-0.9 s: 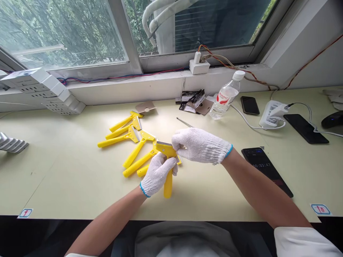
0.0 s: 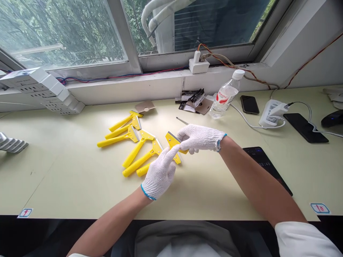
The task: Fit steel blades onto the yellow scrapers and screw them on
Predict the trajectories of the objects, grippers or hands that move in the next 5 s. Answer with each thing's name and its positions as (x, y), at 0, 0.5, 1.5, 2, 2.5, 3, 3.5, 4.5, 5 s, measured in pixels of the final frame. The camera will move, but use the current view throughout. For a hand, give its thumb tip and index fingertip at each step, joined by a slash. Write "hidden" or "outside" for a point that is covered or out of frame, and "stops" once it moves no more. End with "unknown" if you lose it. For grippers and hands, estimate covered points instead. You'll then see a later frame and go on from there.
yellow scraper with steel blade: (171, 151) (169, 162) (164, 161) (163, 160) (164, 162) (165, 162) (166, 162) (160, 156) (158, 155)
screwdriver with red and clear handle: (186, 124) (186, 124) (186, 124) (186, 124) (186, 124) (186, 124) (186, 124) (198, 128) (198, 124)
left hand: (170, 162)/(179, 146) (174, 160)/(174, 141) (171, 157)/(169, 142) (170, 155)/(167, 142) (171, 155)/(167, 143) (171, 156)/(168, 143) (173, 157)/(168, 145) (163, 151)/(162, 137) (161, 149)/(159, 137)
right hand: (181, 150)/(185, 148) (188, 139)/(187, 138) (176, 141)/(173, 142) (172, 138)/(170, 142) (170, 144)/(167, 144) (173, 143)/(169, 144) (175, 140)/(171, 139) (208, 138)/(211, 136) unknown

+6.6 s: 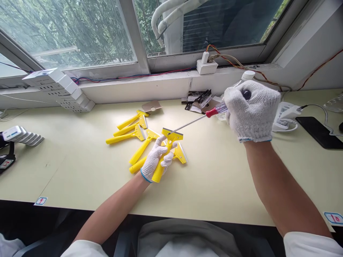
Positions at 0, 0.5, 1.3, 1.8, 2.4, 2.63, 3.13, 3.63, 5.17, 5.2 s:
yellow scraper with steel blade: (165, 155) (169, 159) stops
screwdriver with red and clear handle: (205, 116) (208, 127) (206, 130) (204, 130) (206, 132) (204, 133) stops
left hand: (169, 150)/(167, 137) (173, 155)/(171, 141) (174, 155)/(171, 141) (173, 154)/(171, 141) (174, 155)/(173, 141) (174, 154)/(172, 141) (176, 155)/(174, 142) (174, 155)/(172, 142) stops
right hand: (227, 91)/(227, 104) (224, 125)/(223, 124) (217, 125)/(221, 116) (217, 125)/(219, 123) (221, 126)/(225, 118) (222, 129)/(220, 132) (226, 129)/(221, 134) (224, 130)/(216, 131) (215, 129)/(219, 126) (213, 129)/(220, 124)

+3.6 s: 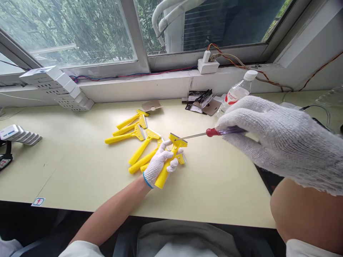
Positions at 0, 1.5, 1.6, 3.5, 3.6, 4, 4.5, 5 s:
screwdriver with red and clear handle: (206, 133) (205, 133) (205, 133) (205, 133) (205, 133) (204, 133) (208, 128) (207, 126)
right hand: (228, 131)/(221, 132) (220, 130)/(223, 126) (217, 130)/(224, 125) (217, 130)/(219, 121) unknown

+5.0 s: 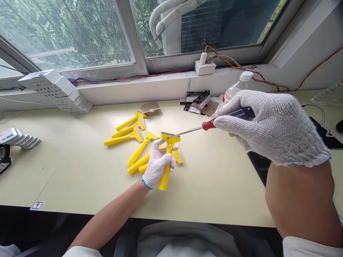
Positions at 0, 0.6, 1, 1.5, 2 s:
yellow scraper with steel blade: (167, 160) (180, 161) (174, 157) (147, 140) (165, 146)
screwdriver with red and clear handle: (203, 127) (205, 136) (208, 145) (203, 126) (203, 126)
yellow scraper: (161, 162) (161, 162) (161, 162) (138, 147) (141, 144)
yellow scraper: (144, 160) (144, 160) (144, 160) (128, 147) (128, 142)
yellow scraper: (142, 148) (142, 148) (142, 148) (124, 142) (123, 137)
left hand: (173, 156)/(166, 142) (179, 168)/(187, 155) (172, 162)/(184, 156) (152, 143)/(149, 134) (167, 151)/(170, 143)
right hand: (213, 118)/(219, 118) (196, 122)/(209, 126) (190, 133)/(196, 135) (186, 129)/(185, 126) (184, 128)/(185, 128)

